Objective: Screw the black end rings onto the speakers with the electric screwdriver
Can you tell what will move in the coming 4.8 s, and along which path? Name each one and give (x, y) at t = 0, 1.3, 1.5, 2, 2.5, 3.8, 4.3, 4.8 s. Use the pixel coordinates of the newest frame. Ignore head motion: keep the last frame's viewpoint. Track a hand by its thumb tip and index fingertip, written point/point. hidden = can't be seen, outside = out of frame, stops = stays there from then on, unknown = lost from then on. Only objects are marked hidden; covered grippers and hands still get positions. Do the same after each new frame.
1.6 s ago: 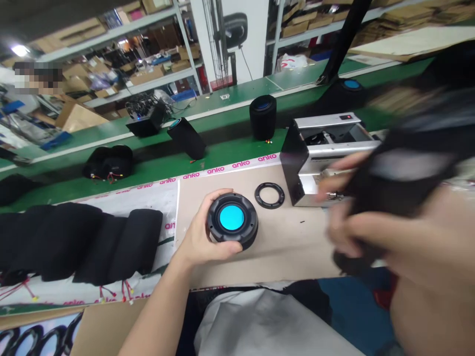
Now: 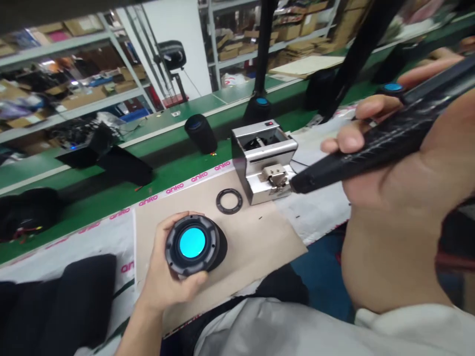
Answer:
black electric screwdriver: (393, 133) (257, 76) (244, 71) (197, 89) (322, 78) hidden (269, 86) hidden
black cylindrical speaker with blue end: (194, 245) (233, 211) stops
left hand: (213, 270)/(187, 216) (252, 231)/(225, 189) (252, 232)/(225, 189) (254, 234)/(224, 189) (251, 233)/(226, 189) (247, 229)/(223, 189) (250, 231)/(224, 188) (252, 233)/(223, 190)

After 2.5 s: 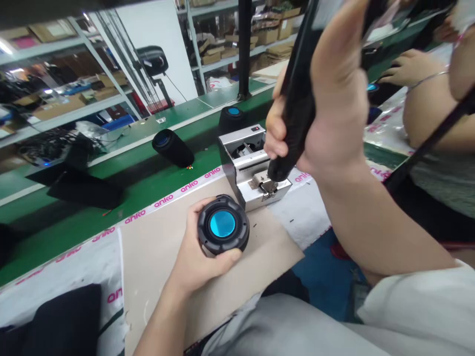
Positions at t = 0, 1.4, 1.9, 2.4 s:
black electric screwdriver: (298, 94) hidden (239, 109) hidden

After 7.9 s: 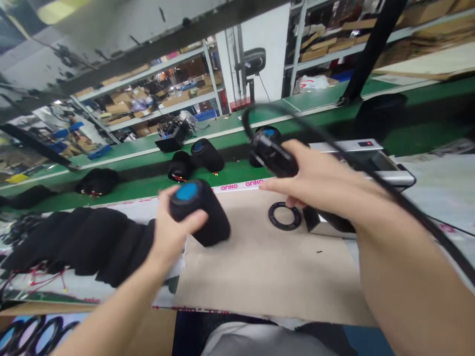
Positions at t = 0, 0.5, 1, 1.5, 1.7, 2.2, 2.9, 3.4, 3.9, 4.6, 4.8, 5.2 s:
black electric screwdriver: (293, 176) (283, 216) (264, 219) (269, 216) (268, 223) (274, 231) (277, 227) (268, 223) hidden outside outside outside
black cylindrical speaker with blue end: (197, 205) (237, 238) (234, 238) (237, 240) (240, 241) (241, 241) (241, 243) (239, 240) (253, 239) (292, 232) stops
black plastic end ring: (285, 216) (269, 219) (239, 226) (236, 236) (240, 239) (242, 237) (243, 240) (239, 237) (258, 236) (301, 228) stops
right hand: (262, 182)/(276, 160) (282, 227)/(279, 207) (238, 239)/(255, 205) (243, 254)/(243, 204) (247, 260)/(238, 207) (246, 260)/(256, 221) (250, 259)/(250, 212) (243, 256)/(244, 214) unknown

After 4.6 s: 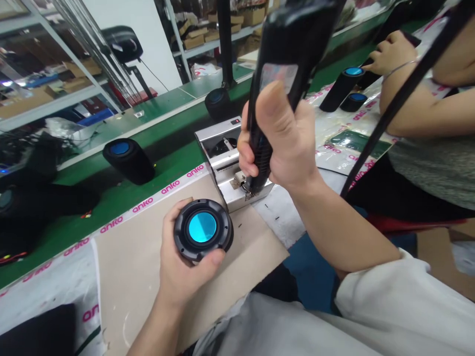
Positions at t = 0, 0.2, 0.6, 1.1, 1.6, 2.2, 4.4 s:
black electric screwdriver: (276, 94) (293, 102) (290, 93) hidden hidden hidden hidden
right hand: (246, 97)/(255, 139) (275, 100)/(260, 142) (244, 94)/(260, 146) unknown

